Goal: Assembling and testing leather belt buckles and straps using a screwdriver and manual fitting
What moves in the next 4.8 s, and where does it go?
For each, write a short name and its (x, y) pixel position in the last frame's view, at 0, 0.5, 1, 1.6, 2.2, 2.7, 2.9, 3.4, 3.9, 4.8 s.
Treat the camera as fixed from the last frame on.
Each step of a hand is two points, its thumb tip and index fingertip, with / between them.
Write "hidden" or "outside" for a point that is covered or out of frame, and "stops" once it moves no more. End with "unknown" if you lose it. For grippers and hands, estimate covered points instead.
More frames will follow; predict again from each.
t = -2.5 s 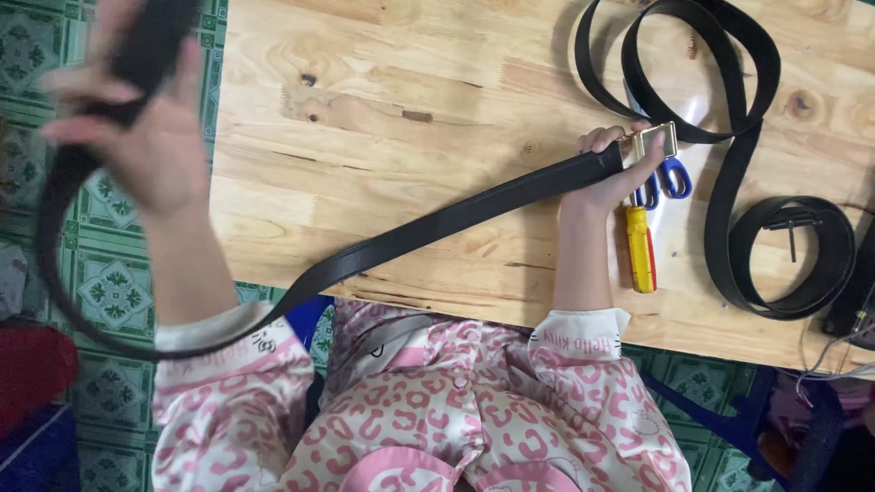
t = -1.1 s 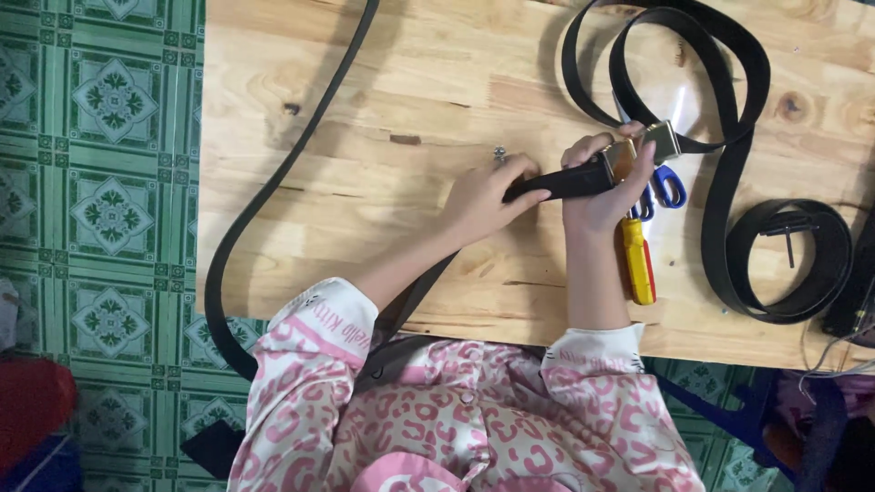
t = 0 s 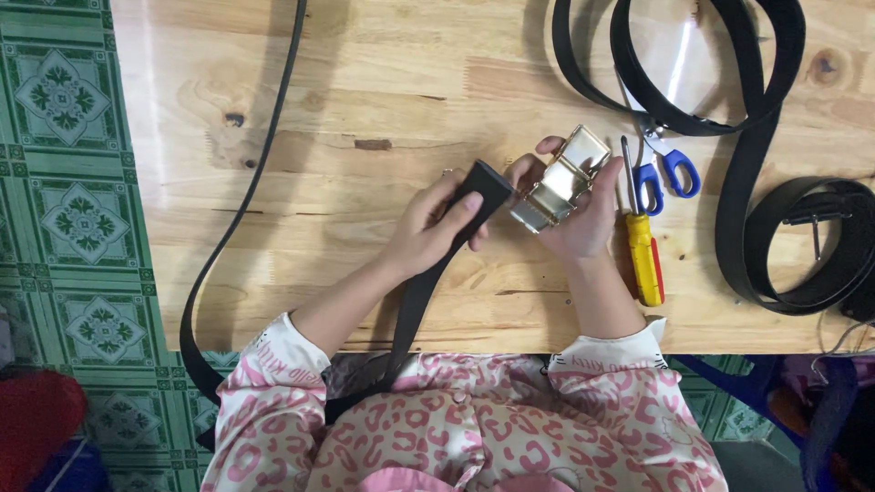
black leather belt strap: (187, 321) (192, 312) (193, 308) (196, 306) (200, 303) (199, 306) (200, 307) (196, 307) (202, 302) (202, 303)
gold and black belt buckle: (563, 179) (561, 205) (546, 237) (547, 201) (554, 169) (567, 179) (564, 194) (539, 230) (584, 167) (570, 219)
left hand: (476, 196)/(489, 196) (503, 233)/(491, 195) (487, 228)/(485, 195) (490, 238)/(481, 206) (489, 211)/(498, 224) (498, 230)/(499, 245) (498, 236)/(498, 249) (500, 248)/(506, 256) (504, 260)/(518, 251) (508, 252)/(505, 264)
right hand: (627, 163)/(540, 146) (621, 228)/(541, 181) (568, 295)/(548, 204) (586, 200)/(538, 164) (604, 162)/(536, 144) (615, 203)/(556, 146) (615, 229)/(565, 156) (583, 264)/(541, 190) (642, 179)/(571, 133) (617, 265)/(579, 181)

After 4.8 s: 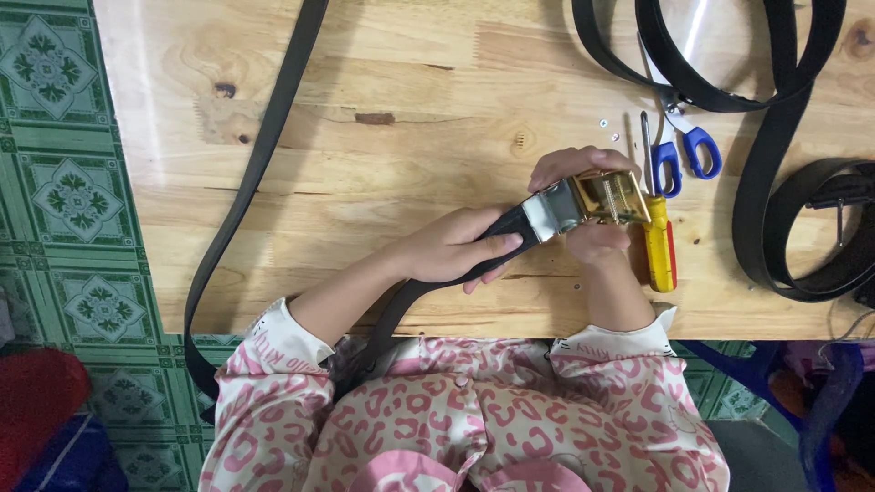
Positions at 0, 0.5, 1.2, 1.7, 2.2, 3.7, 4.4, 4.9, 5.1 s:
gold and black belt buckle: (585, 204) (572, 229) (542, 263) (536, 260) (572, 230) (566, 236) (536, 239) (531, 240) (528, 245)
left hand: (518, 238)/(515, 250) (514, 248)/(507, 260) (504, 260)/(499, 271) (502, 261)/(491, 274) (522, 257)/(521, 269) (535, 265)/(525, 268) (529, 258)/(528, 242) (529, 252)/(520, 253) (526, 253)/(516, 257)
right hand: (635, 253)/(597, 162) (589, 283)/(597, 189) (547, 326)/(552, 256) (545, 314)/(540, 240) (611, 274)/(588, 196) (606, 274)/(564, 200) (579, 283)/(521, 211) (567, 283)/(511, 216) (553, 285)/(508, 222)

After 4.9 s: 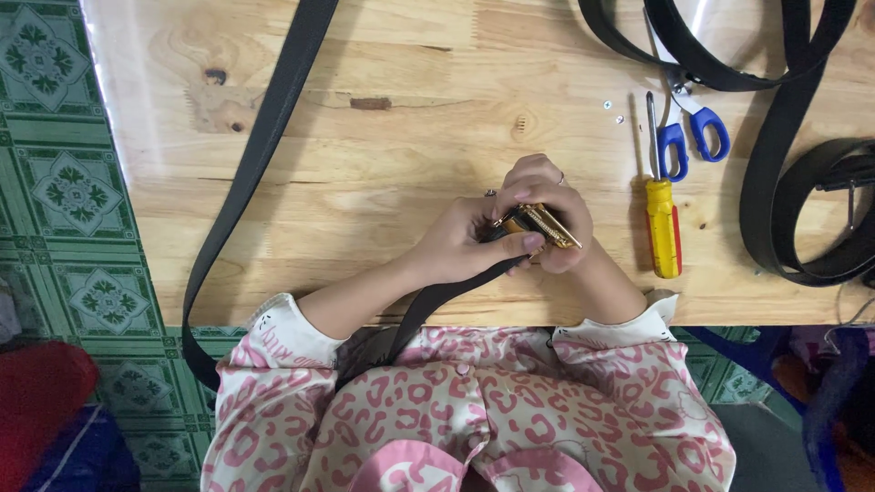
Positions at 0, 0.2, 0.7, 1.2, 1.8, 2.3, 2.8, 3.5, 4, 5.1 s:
gold and black belt buckle: (536, 224) (533, 230) (549, 217) (548, 241) (527, 222) (532, 222) (513, 162) (536, 207) (535, 203) (512, 148)
left hand: (534, 237)/(524, 238) (530, 238)/(521, 243) (532, 247)/(522, 238) (541, 259)/(521, 246) (532, 233)/(518, 232) (521, 218)/(522, 211) (504, 170)/(507, 170) (508, 211)/(504, 173) (507, 210)/(502, 176) (500, 167)/(479, 178)
right hand: (574, 269)/(515, 199) (560, 270)/(513, 206) (604, 252)/(531, 192) (597, 284)/(535, 219) (566, 276)/(506, 204) (551, 282)/(507, 195) (509, 176)/(508, 140) (504, 212)/(501, 158) (512, 193)/(509, 158) (511, 164)/(508, 124)

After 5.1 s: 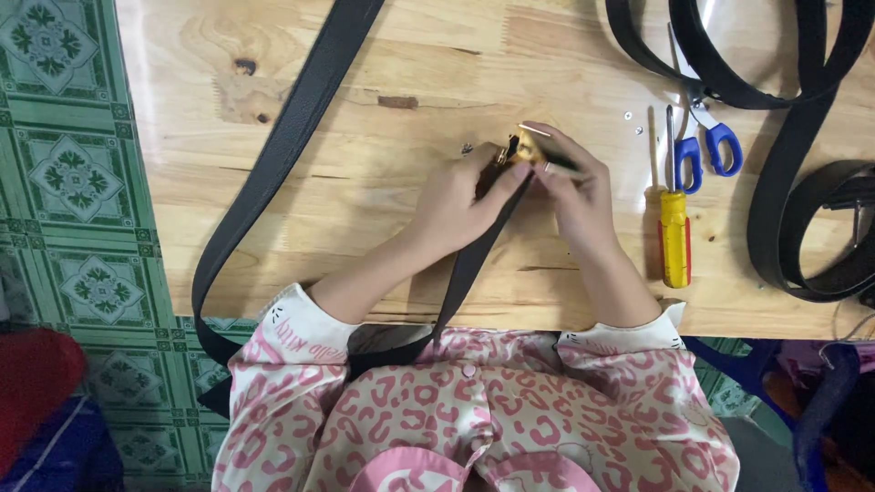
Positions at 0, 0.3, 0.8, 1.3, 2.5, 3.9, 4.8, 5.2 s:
gold and black belt buckle: (536, 150) (538, 147) (543, 154) (536, 153) (539, 175) (555, 190) (568, 208) (559, 210)
left hand: (527, 168)/(502, 178) (517, 158)/(490, 184) (523, 160)/(491, 195) (515, 150)/(486, 189) (530, 200)/(496, 214) (557, 266)/(515, 207) (563, 275)/(524, 217) (571, 273)/(547, 173)
right hand: (533, 166)/(532, 127) (539, 157)/(537, 128) (535, 156)/(534, 154) (522, 170)/(541, 123) (543, 219)/(548, 172) (574, 233)/(512, 166) (595, 239)/(510, 189) (583, 234)/(509, 170)

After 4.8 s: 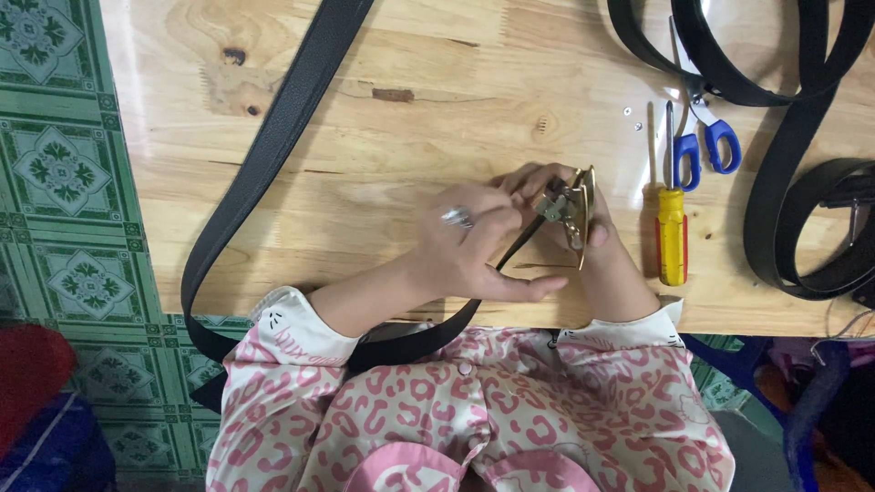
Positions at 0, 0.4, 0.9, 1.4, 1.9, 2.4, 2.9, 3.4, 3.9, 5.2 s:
black leather belt strap: (197, 267) (196, 264) (196, 263) (191, 292) (182, 328) (178, 318) stops
gold and black belt buckle: (570, 206) (561, 208) (556, 205) (562, 231) (544, 283) (522, 280) (525, 299) (530, 286) (534, 263) (532, 322)
left hand: (565, 275)/(526, 215) (572, 273)/(550, 170) (560, 249)/(541, 163) (534, 230)/(553, 197) (523, 294)/(517, 265) (511, 275)/(492, 242) (517, 294)/(492, 277) (521, 292)/(499, 273) (522, 277)/(499, 256) (530, 312)/(499, 288)
right hand: (598, 238)/(511, 186) (586, 233)/(510, 166) (587, 233)/(528, 147) (533, 301)/(605, 183) (557, 344)/(547, 255) (523, 359)/(520, 258) (528, 372)/(524, 277) (555, 352)/(528, 263) (568, 315)/(534, 244) (551, 415)/(532, 313)

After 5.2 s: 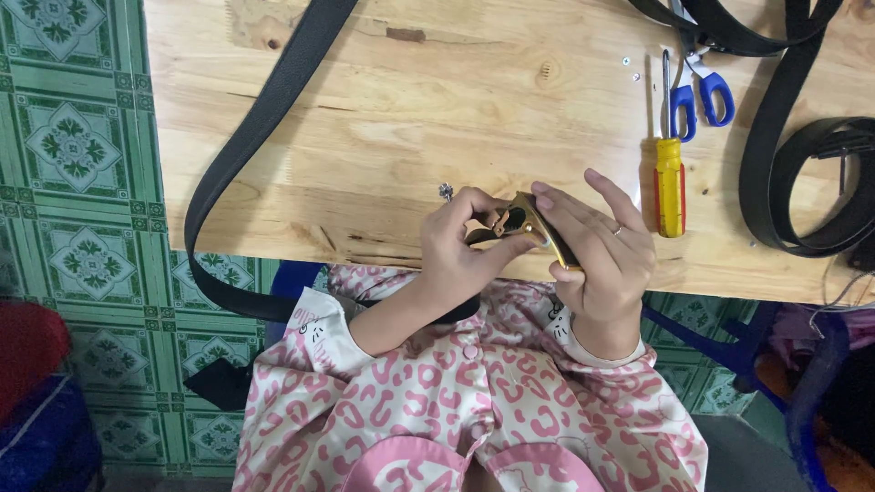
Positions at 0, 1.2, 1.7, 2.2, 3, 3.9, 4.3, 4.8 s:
gold and black belt buckle: (533, 225) (566, 286) (557, 288) (553, 249) (552, 313) (531, 331) (537, 321) (549, 224)
left hand: (530, 230)/(501, 209) (512, 289)/(537, 250) (519, 301)/(536, 263) (540, 263)/(513, 239) (516, 305)/(522, 265) (486, 336)/(511, 335) (480, 339)/(485, 328) (529, 231)/(510, 204)
right hand: (551, 282)/(533, 206) (628, 333)/(578, 273) (635, 319)/(572, 267) (596, 302)/(567, 243) (620, 370)/(558, 311) (569, 344)/(573, 339) (572, 329)/(577, 327) (585, 264)/(563, 193)

